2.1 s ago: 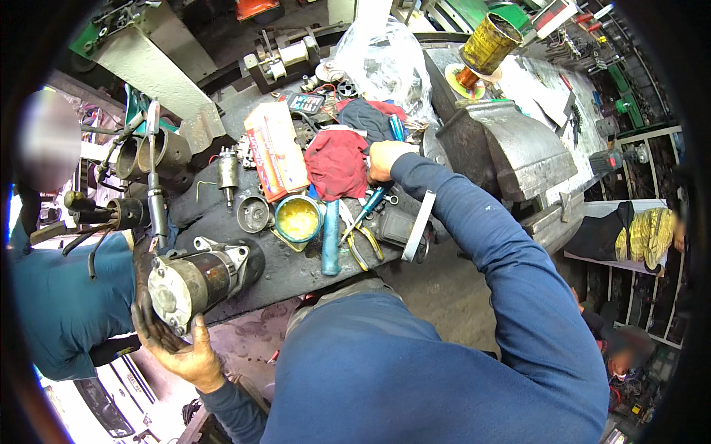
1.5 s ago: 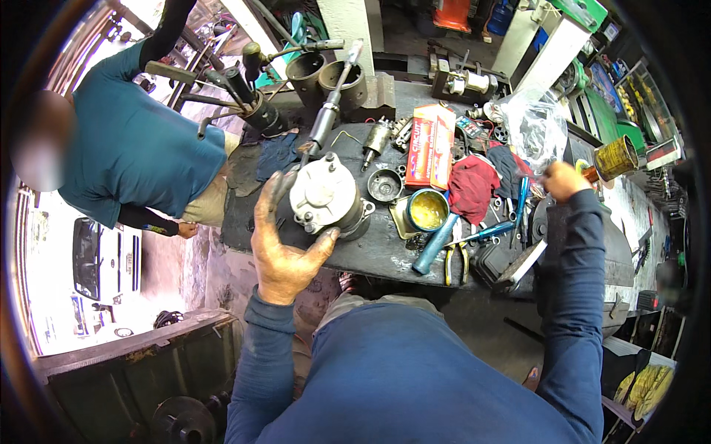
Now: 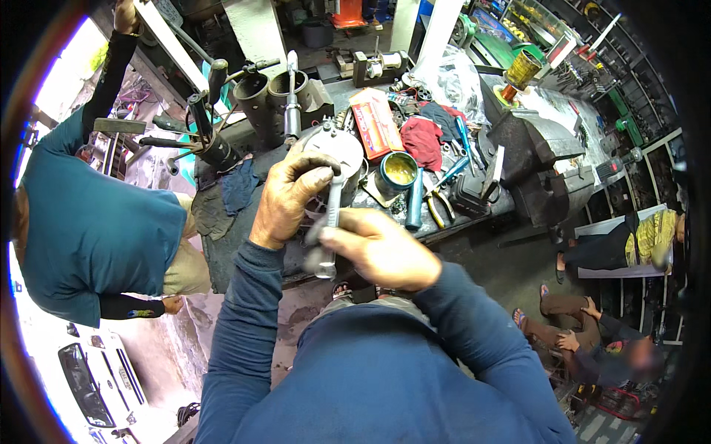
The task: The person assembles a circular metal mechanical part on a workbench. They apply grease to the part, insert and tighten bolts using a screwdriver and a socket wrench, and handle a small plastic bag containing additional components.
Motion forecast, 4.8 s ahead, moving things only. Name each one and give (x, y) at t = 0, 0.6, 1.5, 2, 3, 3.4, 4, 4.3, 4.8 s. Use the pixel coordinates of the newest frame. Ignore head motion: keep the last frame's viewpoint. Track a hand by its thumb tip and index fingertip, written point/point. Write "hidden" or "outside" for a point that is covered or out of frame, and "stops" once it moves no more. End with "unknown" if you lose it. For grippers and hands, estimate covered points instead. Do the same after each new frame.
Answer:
silver combination wrench: (331, 228) (328, 224) (369, 208) (366, 212) (368, 209) (371, 200) (384, 194) (332, 245) (366, 220)
left hand: (327, 174)/(335, 166) (332, 178)/(333, 169) (334, 176)/(331, 168) (336, 181)/(330, 171) (337, 182)/(331, 171) (341, 181)/(331, 171) (334, 182)/(331, 172) (325, 176)/(329, 169) (334, 178)/(332, 169)
right hand: (319, 234)/(310, 243) (318, 230)/(310, 240) (364, 214)/(357, 230) (358, 212)/(350, 229) (360, 207)/(357, 228) (374, 203)/(368, 222) (375, 194)/(379, 211) (331, 237)/(331, 236) (348, 210)/(355, 212)

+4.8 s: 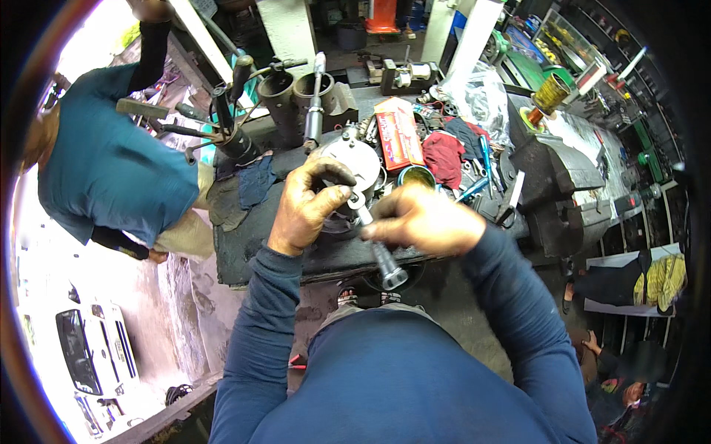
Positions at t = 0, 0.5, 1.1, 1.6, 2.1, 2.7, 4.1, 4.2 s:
silver combination wrench: (374, 238) (398, 200) (400, 190) (393, 209) (395, 194) (340, 251) (335, 247) (340, 250)
right hand: (357, 226)/(365, 228) (387, 203)/(398, 212) (384, 198)/(396, 202) (380, 215)/(390, 227) (378, 201)/(392, 202) (335, 238)/(345, 251) (352, 239)/(362, 249) (345, 240)/(350, 247)

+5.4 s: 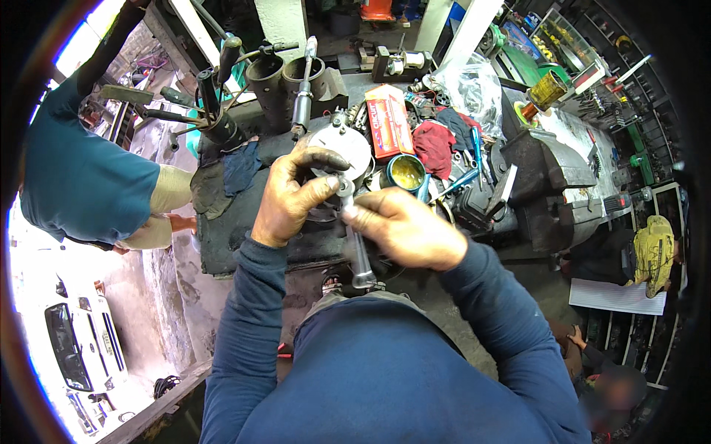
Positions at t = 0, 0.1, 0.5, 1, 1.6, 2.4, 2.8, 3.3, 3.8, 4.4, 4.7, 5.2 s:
starter motor with silver end cap: (338, 162) (337, 163) (337, 162) (338, 164) (321, 161) (321, 141) (321, 141) (324, 139) (322, 139) (316, 162) (319, 160) (324, 162)
silver combination wrench: (354, 233) (382, 204) (363, 235) (373, 216) (350, 209) hidden hidden hidden hidden (341, 188) (330, 219) (342, 205)
left hand: (336, 185)/(342, 168) (339, 187)/(341, 169) (338, 188)/(339, 166) (339, 191)/(336, 168) (303, 190)/(305, 167) (312, 156)/(317, 145) (314, 157)/(318, 144) (310, 158)/(315, 146) (311, 158)/(313, 146) (298, 164)/(302, 147) (305, 170)/(307, 154) (311, 175)/(308, 156)
right hand: (340, 211)/(347, 228) (366, 195)/(368, 219) (350, 216)/(348, 239) (360, 200)/(357, 222) (347, 217)/(350, 222) (320, 186)/(327, 190) (298, 192)/(306, 193) (297, 185)/(303, 174) (306, 192)/(313, 180) (345, 189)/(356, 196) (323, 218)/(329, 220) (343, 205)/(345, 210)

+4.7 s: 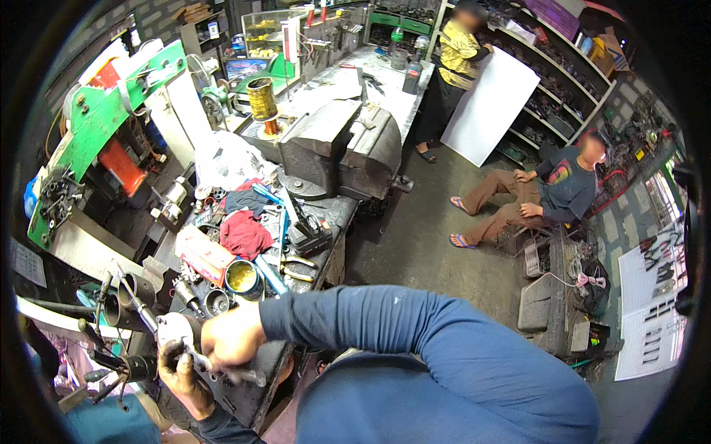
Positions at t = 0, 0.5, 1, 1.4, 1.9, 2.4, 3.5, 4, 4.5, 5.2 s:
silver combination wrench: (220, 367) (216, 353) (225, 355) (215, 337) (214, 343) (217, 343) (220, 332) (238, 347) (237, 364) (240, 348)
left hand: (184, 355)/(176, 343) (186, 355)/(178, 344) (185, 352)/(181, 343) (190, 354)/(184, 343) (191, 357)/(181, 342) (189, 356)/(183, 343) (197, 354)/(186, 337) stops
right hand: (213, 374)/(223, 367) (213, 355)/(223, 352) (221, 360)/(229, 355) (212, 338)/(223, 331) (211, 346)/(228, 346) (208, 347)/(225, 349) (211, 342)/(234, 336) (224, 351)/(240, 353) (219, 363)/(238, 372) (215, 353)/(235, 356)

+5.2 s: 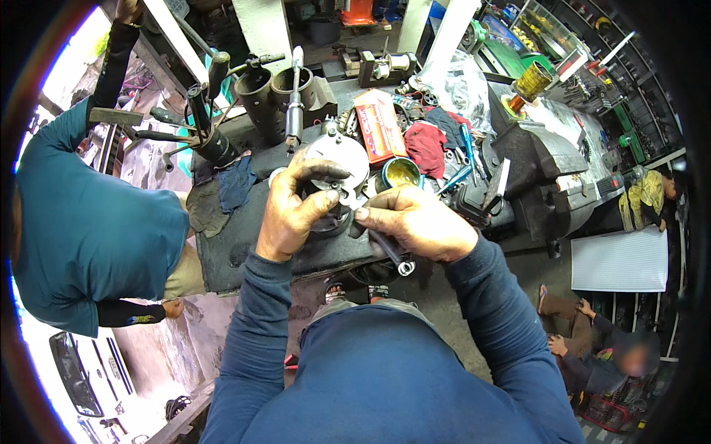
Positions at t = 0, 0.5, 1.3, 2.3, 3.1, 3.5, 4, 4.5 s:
starter motor with silver end cap: (336, 172) (334, 173) (335, 177) (334, 172) (339, 168) (346, 166) (345, 198) (328, 182)
silver combination wrench: (378, 234) (372, 237) (366, 249) (369, 242) (332, 244) (455, 243) (447, 262) (419, 175)
left hand: (333, 197)/(339, 174) (320, 187)/(339, 171) (319, 189)/(342, 175) (321, 187)/(339, 170) (367, 187)/(322, 149) (374, 183)/(322, 125) (331, 219)/(367, 152) (362, 208)/(322, 154)
right hand: (354, 215)/(359, 234) (347, 215)/(350, 239) (345, 226)/(347, 248) (352, 220)/(349, 240) (332, 217)/(322, 244) (457, 227)/(445, 236) (444, 245)/(439, 256) (417, 182)/(412, 170)

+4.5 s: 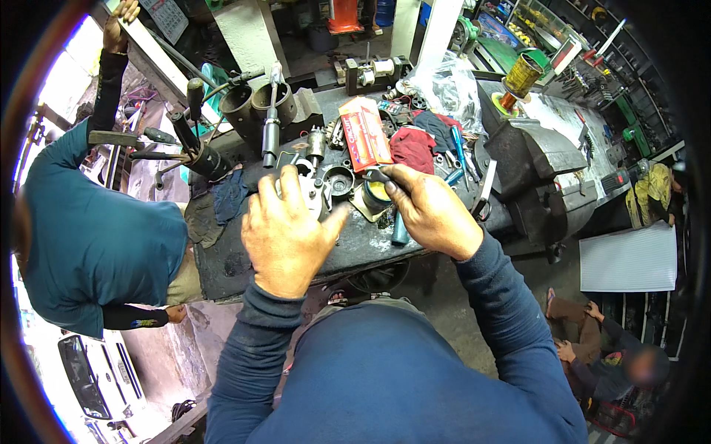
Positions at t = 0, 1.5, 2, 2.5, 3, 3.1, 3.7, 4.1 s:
starter motor with silver end cap: (298, 195) (289, 204) (286, 206) (282, 210) hidden hidden hidden hidden
silver combination wrench: (391, 183) (339, 220) hidden hidden hidden hidden hidden hidden
left hand: (334, 219)/(290, 169) (311, 223)/(270, 170) (308, 223)/(298, 198) (296, 223)/(291, 208) (313, 224)/(302, 205) (314, 226)/(304, 204) (310, 221)/(300, 203) (307, 220)/(298, 204)
right hand: (388, 191)/(384, 179) (329, 233)/(336, 218) (330, 198)/(318, 185) (325, 216)/(320, 203) (305, 214)/(307, 203) (304, 203)/(301, 193) (305, 213)/(308, 202) (293, 172)/(286, 164)

